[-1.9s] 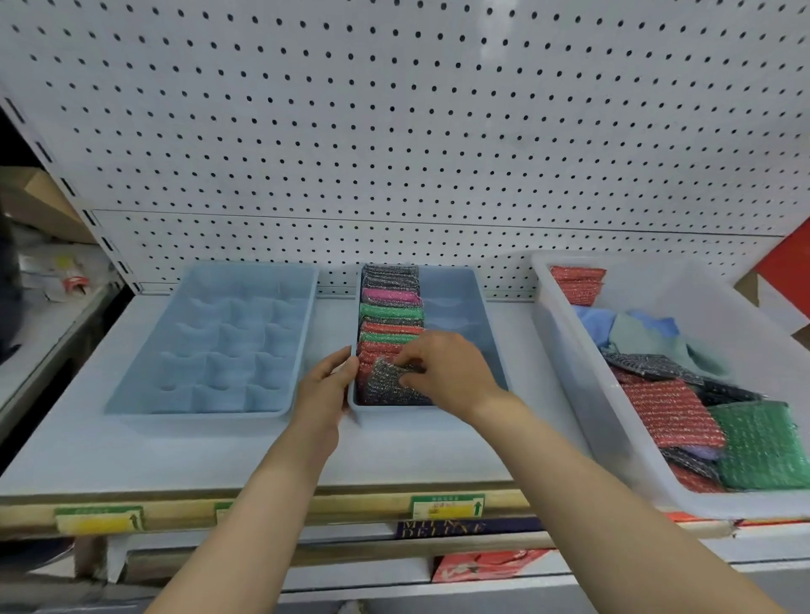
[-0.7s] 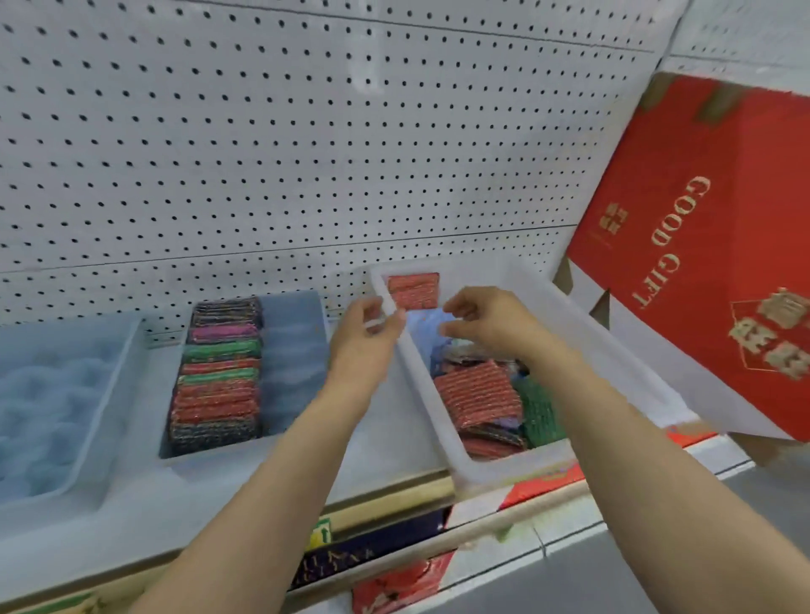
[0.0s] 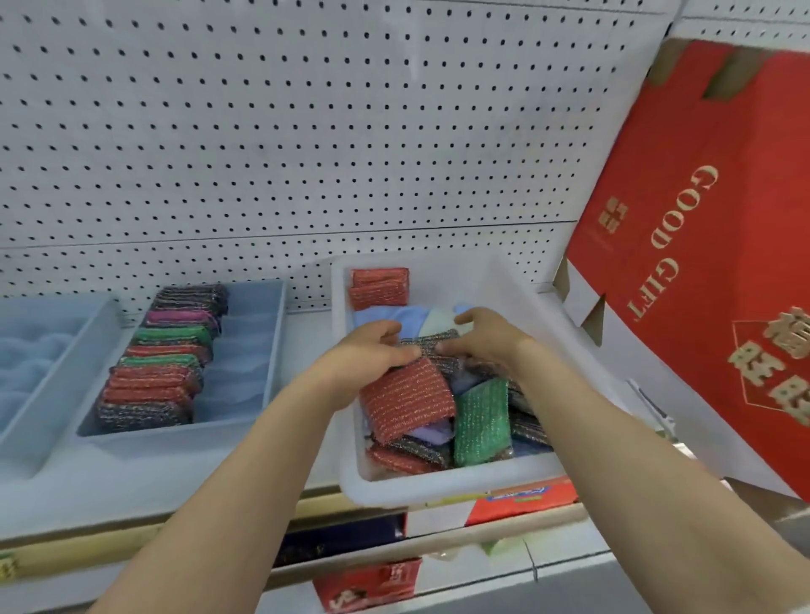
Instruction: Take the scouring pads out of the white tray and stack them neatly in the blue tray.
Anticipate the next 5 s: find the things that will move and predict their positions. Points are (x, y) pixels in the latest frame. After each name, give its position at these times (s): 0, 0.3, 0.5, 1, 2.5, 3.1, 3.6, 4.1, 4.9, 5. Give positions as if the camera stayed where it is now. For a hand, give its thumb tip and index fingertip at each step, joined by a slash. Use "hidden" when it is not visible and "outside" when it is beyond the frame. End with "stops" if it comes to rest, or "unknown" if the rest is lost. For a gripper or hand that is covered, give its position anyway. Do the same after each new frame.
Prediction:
gray scouring pad: (434, 346) (457, 303) (449, 310) (444, 311) (343, 225) (115, 375) (126, 388) (105, 421) (129, 421) (129, 421)
red scouring pad: (408, 399) (408, 410) (418, 407) (434, 401) (317, 297) (3, 297) outside (3, 330) (44, 338) (60, 331)
red scouring pad: hidden hidden hidden hidden (279, 261) outside outside outside (31, 320) (45, 314)
left hand: (420, 352)/(400, 326) (438, 410)/(411, 355) (442, 408)/(415, 395) (462, 389)/(426, 404) (314, 278)/(309, 273) (4, 291)/outside outside (4, 319)/(7, 327) (62, 327)/(81, 324) (65, 317)/(93, 320)
right hand: (435, 348)/(455, 329) (468, 300)/(481, 301) (463, 311)/(473, 314) (457, 310)/(466, 315) (346, 251)/(344, 256) (139, 379)/(145, 357) (143, 383)/(160, 364) (113, 416)/(129, 402) (85, 313)/(115, 329) (101, 324)/(134, 329)

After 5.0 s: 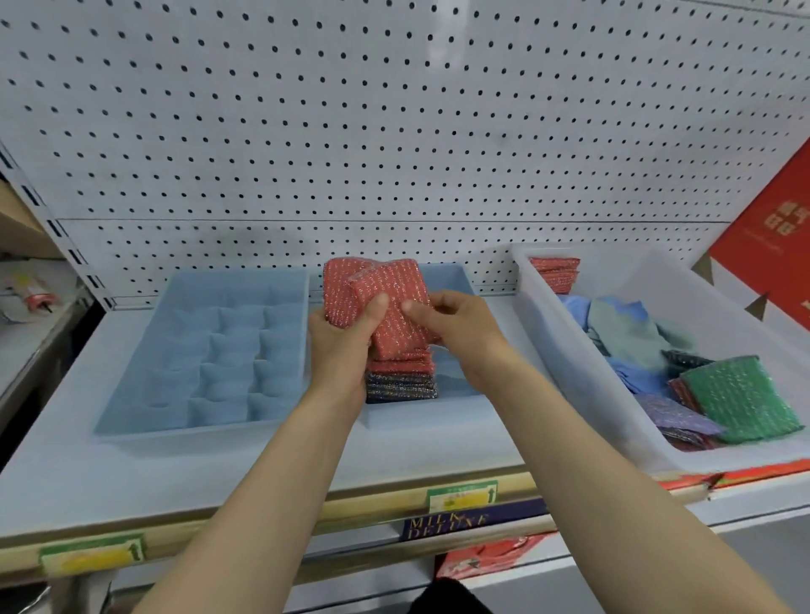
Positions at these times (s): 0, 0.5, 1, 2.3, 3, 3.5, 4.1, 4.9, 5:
red scouring pad: (392, 305) (444, 261) (426, 278) hidden hidden hidden (428, 270) stops
red scouring pad: (344, 289) (362, 260) (368, 251) (434, 246) (433, 274) (426, 281) (436, 277) stops
gray scouring pad: hidden (396, 271) (398, 260) (407, 252) (377, 256) (383, 259) (433, 246) (423, 287) (424, 287)
red scouring pad: hidden (408, 266) (410, 254) (393, 233) (397, 236) (404, 240) (393, 253) (385, 259) (387, 260)
left hand: (391, 292)/(362, 296) (379, 270)/(363, 269) (383, 257)/(362, 258) (402, 253)/(401, 249) (376, 254)/(370, 252) (381, 255)/(376, 253) (386, 260)/(386, 249) (378, 266)/(377, 255) (380, 266)/(373, 251)
right hand: (405, 300)/(409, 306) (457, 265)/(462, 258) (446, 268)/(436, 261) (451, 241)/(449, 245) (436, 271)/(434, 257) (441, 278)/(431, 274) (442, 244)/(449, 240) (429, 286)/(425, 275) (426, 283)/(423, 273)

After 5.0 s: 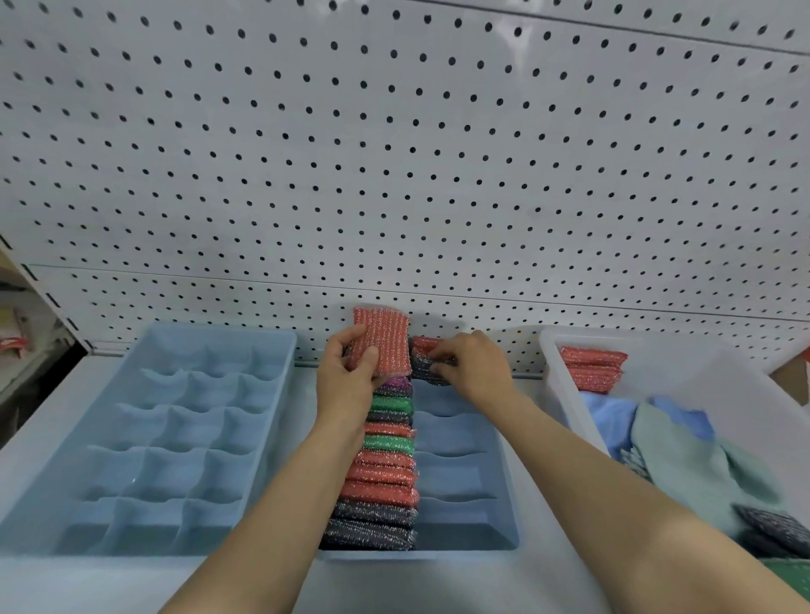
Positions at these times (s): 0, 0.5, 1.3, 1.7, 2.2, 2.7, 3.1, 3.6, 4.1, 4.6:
red scouring pad: (381, 342) (410, 342) (434, 385) (439, 382) (424, 377) stops
green scouring pad: (791, 573) (791, 573) (791, 573) (791, 573) (791, 573) (778, 609) (649, 447) (683, 453) (702, 439) (460, 372)
gray scouring pad: hidden hidden hidden hidden outside outside outside outside outside (634, 379)
gray scouring pad: hidden hidden hidden hidden outside outside outside outside outside (543, 394)
gray scouring pad: hidden hidden hidden hidden outside outside outside outside outside (519, 384)
left hand: (372, 348)/(366, 329) (397, 353)/(386, 327) (407, 397)/(390, 358) (416, 391)/(391, 358) (806, 575)/(740, 518) outside/(767, 575) (677, 448)/(656, 444) (706, 450)/(707, 451) (792, 447)/(722, 430) (551, 380)/(510, 359)
right hand: (431, 363)/(430, 349) (422, 342)/(419, 348) (452, 391)/(441, 374) (457, 386)/(455, 360) outside/(794, 517) outside outside/(771, 526) outside outside (611, 355)/(600, 358)

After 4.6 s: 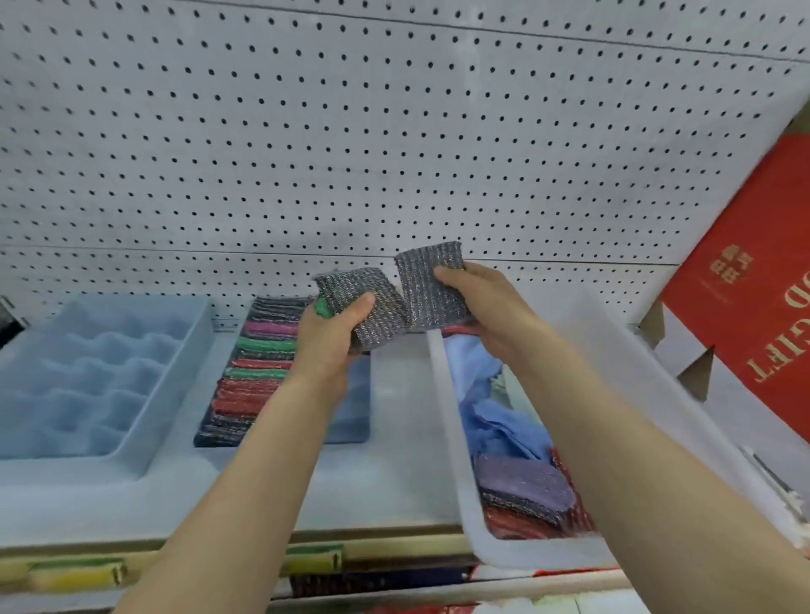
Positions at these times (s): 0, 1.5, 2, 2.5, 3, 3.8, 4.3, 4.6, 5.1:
green scouring pad: (324, 305) (280, 313) (282, 317) (276, 311) (281, 312) (292, 325) (305, 350) (274, 329) (269, 330)
gray scouring pad: (433, 286) (346, 333) stops
gray scouring pad: (370, 306) (336, 305) (336, 326) (330, 335) (337, 335) (346, 340) stops
gray scouring pad: (342, 295) (245, 307) (249, 309) (241, 307) (248, 309) (263, 314) (305, 317) (346, 310) (342, 355)
left hand: (378, 296)/(362, 290) (250, 301)/(252, 306) (252, 301)/(252, 304) (245, 299)/(245, 298) (251, 301)/(251, 302) (263, 305)/(266, 305) (283, 308)/(300, 305) (275, 322)/(272, 314) (265, 321)/(266, 315)
right hand: (432, 277)/(428, 282) (347, 303)/(359, 298) (345, 321)/(355, 314) (344, 324)/(343, 313) (337, 333)/(350, 325) (314, 311)/(321, 319) (304, 297)/(323, 299) (332, 290)/(363, 303) (341, 350)/(341, 333)

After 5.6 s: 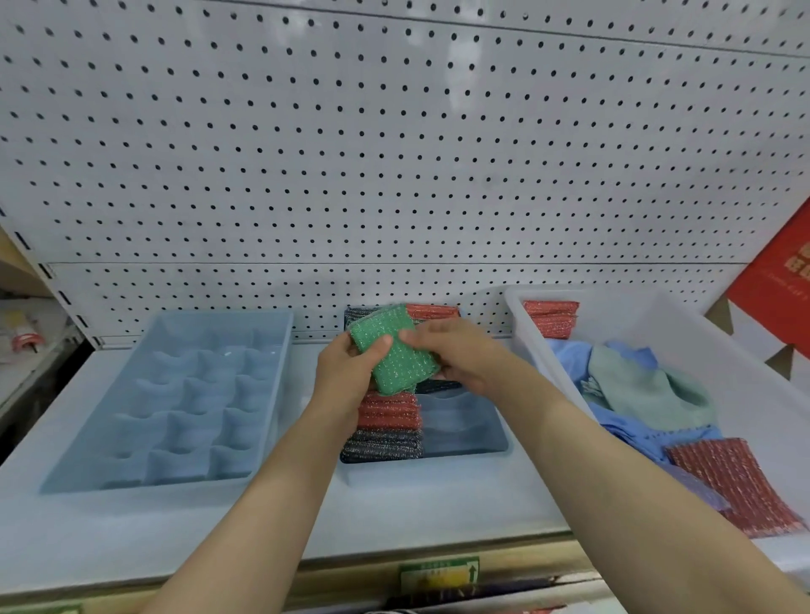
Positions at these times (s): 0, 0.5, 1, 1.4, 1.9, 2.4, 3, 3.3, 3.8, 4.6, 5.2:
green scouring pad: (394, 348) (438, 374) stops
red scouring pad: (734, 484) (734, 484) (734, 484) (734, 484) (714, 380) (639, 356) (614, 347) (588, 350) (565, 352) (444, 327) (322, 302)
blue scouring pad: hidden hidden hidden hidden (780, 491) (781, 494) (702, 366) (664, 363) (638, 355) (478, 339) (347, 308)
purple scouring pad: (696, 487) (696, 487) (696, 487) (696, 487) (696, 487) (696, 487) (696, 487) (679, 481) (730, 394) (504, 370) (393, 328)
gray scouring pad: hidden hidden hidden (662, 506) (662, 506) (662, 506) (662, 506) (650, 493) hidden hidden hidden
red scouring pad: hidden hidden hidden (675, 524) (675, 524) (675, 524) (675, 524) (662, 514) (724, 341) (487, 325) (368, 285)
red scouring pad: (552, 325) (552, 325) (552, 325) (552, 325) (552, 325) (552, 325) (552, 325) (552, 325) (552, 325) (546, 325) (448, 369)
left hand: (391, 338)/(383, 331) (413, 380)/(392, 349) (424, 369)/(397, 346) (664, 419)/(658, 398) (703, 412)/(676, 422) (630, 348)/(625, 350) (652, 354)/(629, 342) (617, 347)/(600, 340) (598, 342)/(570, 338) (497, 327)/(472, 325) (374, 288)/(356, 292)
right hand: (400, 331)/(402, 342) (443, 367)/(444, 349) (447, 360)/(447, 337) (673, 403)/(683, 396) (736, 391)/(725, 386) (729, 472)/(714, 446) (695, 362)/(692, 382) (683, 524)/(691, 498) (731, 342)/(702, 342) (558, 337)/(547, 321) (461, 368)/(462, 357)

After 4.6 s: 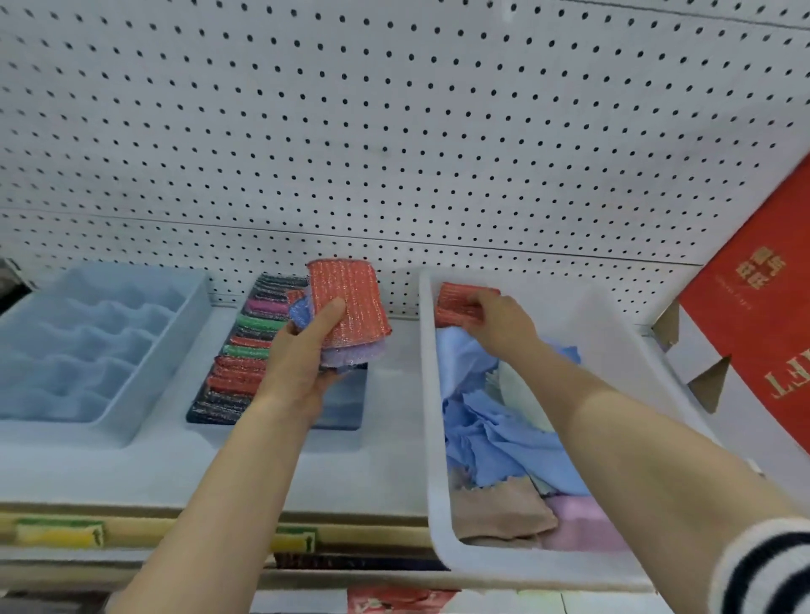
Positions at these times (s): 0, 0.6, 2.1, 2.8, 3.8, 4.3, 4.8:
red scouring pad: (295, 299) (176, 261) (230, 263) (181, 261) (202, 288) (161, 298) (179, 298)
blue scouring pad: (301, 313) (180, 269) (236, 273) (191, 268) (190, 305) (147, 312) (162, 315)
purple scouring pad: (352, 349) (253, 295) (298, 303) (268, 293) (250, 355) (223, 342) (233, 354)
gray scouring pad: hidden hidden hidden hidden hidden (226, 292) (244, 300)
red scouring pad: (348, 301) (234, 249) (284, 259) (242, 247) (265, 303) (327, 349) (321, 373)
red scouring pad: (461, 311) (319, 343) (328, 358) (328, 358) hidden hidden hidden
red scouring pad: (467, 294) (467, 294) (453, 306) (326, 321) (317, 378) (317, 378) hidden
left hand: (346, 304)/(343, 301) (231, 252)/(232, 256) (279, 263)/(270, 266) (244, 251)/(233, 259) (253, 300)/(269, 298) (212, 305)/(223, 301) (228, 314)/(243, 307)
right hand: (470, 325)/(465, 308) (335, 344)/(341, 333) (466, 286)/(462, 275) (336, 321)/(341, 305) (268, 298)/(283, 305) (338, 348)/(346, 342) (321, 366)/(326, 356)

